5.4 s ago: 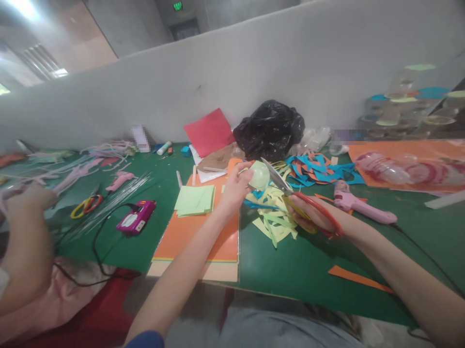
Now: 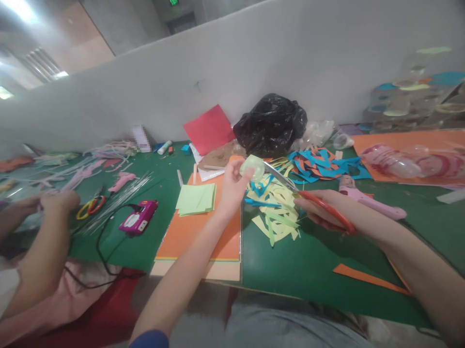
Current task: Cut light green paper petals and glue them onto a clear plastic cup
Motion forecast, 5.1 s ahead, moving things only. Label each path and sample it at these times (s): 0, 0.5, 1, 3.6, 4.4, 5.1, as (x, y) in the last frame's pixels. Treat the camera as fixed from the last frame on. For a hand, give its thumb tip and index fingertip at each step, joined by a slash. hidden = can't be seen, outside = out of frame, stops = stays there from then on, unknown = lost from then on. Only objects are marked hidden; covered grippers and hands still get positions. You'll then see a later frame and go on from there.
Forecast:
left hand: (253, 167)/(244, 162) (249, 163)/(243, 161) (241, 159)/(244, 162) (242, 164)/(238, 164) (252, 180)/(260, 170) (254, 179)/(258, 172)

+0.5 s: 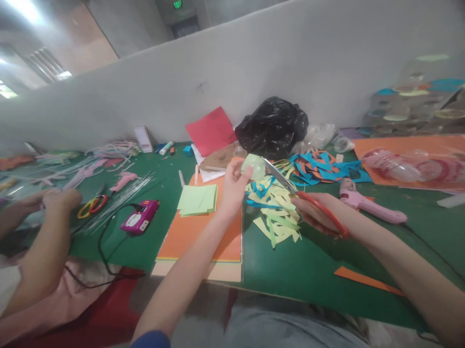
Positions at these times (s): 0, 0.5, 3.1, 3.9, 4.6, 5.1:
left hand: (251, 165)/(245, 162) (244, 160)/(246, 163) (244, 165)/(240, 166) (254, 181)/(262, 171) (255, 181)/(260, 174) (246, 162)/(242, 158)
right hand: (287, 203)/(301, 215) (289, 197)/(301, 221) (288, 202)/(312, 200) (302, 200)/(313, 192) (301, 199)/(313, 190) (287, 206)/(296, 216)

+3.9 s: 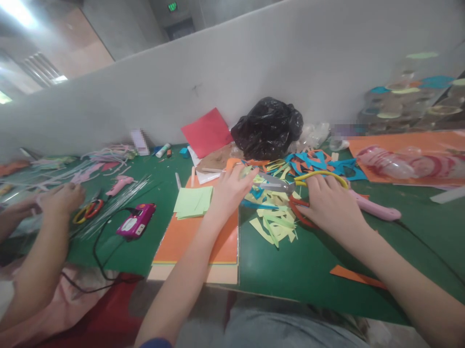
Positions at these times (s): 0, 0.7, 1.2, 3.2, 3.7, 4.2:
red and yellow handled scissors: (296, 189) (298, 190) (297, 199) hidden (300, 197) (298, 199)
clear plastic cup with light green paper: (248, 175) (247, 174) (247, 169) (258, 178) (257, 178) (254, 180)
left hand: (250, 182)/(258, 172) (251, 181)/(255, 174) (240, 163)/(237, 159) (254, 172)/(251, 168) (250, 168)/(249, 168) (249, 171)/(248, 166)
right hand: (298, 200)/(309, 191) (297, 199)/(308, 189) (282, 207)/(292, 217) unknown

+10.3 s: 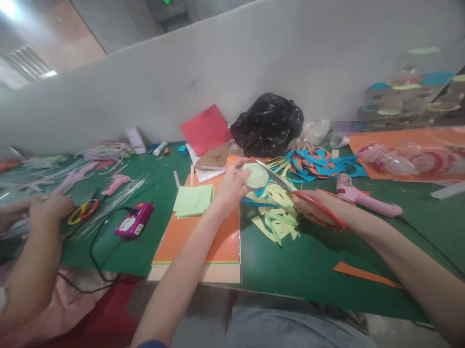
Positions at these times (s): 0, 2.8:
left hand: (254, 166)/(248, 162) (257, 178)/(254, 164)

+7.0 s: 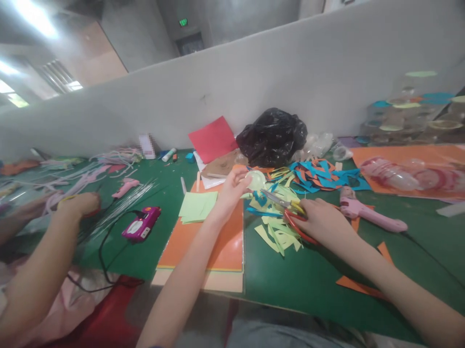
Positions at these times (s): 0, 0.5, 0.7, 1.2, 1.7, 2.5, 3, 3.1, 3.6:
red and yellow handled scissors: (291, 209) (286, 208) (294, 220) stops
clear plastic cup with light green paper: (255, 181) (264, 188) (277, 195) (282, 197) (280, 201) (280, 201) (282, 200) (283, 200) (280, 197)
left hand: (252, 176)/(250, 173) (263, 185)/(257, 177) (277, 197)/(269, 185) (284, 203)/(276, 187) (286, 205)/(279, 196) stops
right hand: (289, 214)/(302, 215) (290, 205)/(292, 200) (281, 208)/(283, 192) (282, 209)/(281, 200) (281, 214)/(281, 206) (284, 212)/(283, 204) (284, 208)/(283, 198) (284, 208)/(285, 198) (281, 208)/(286, 201)

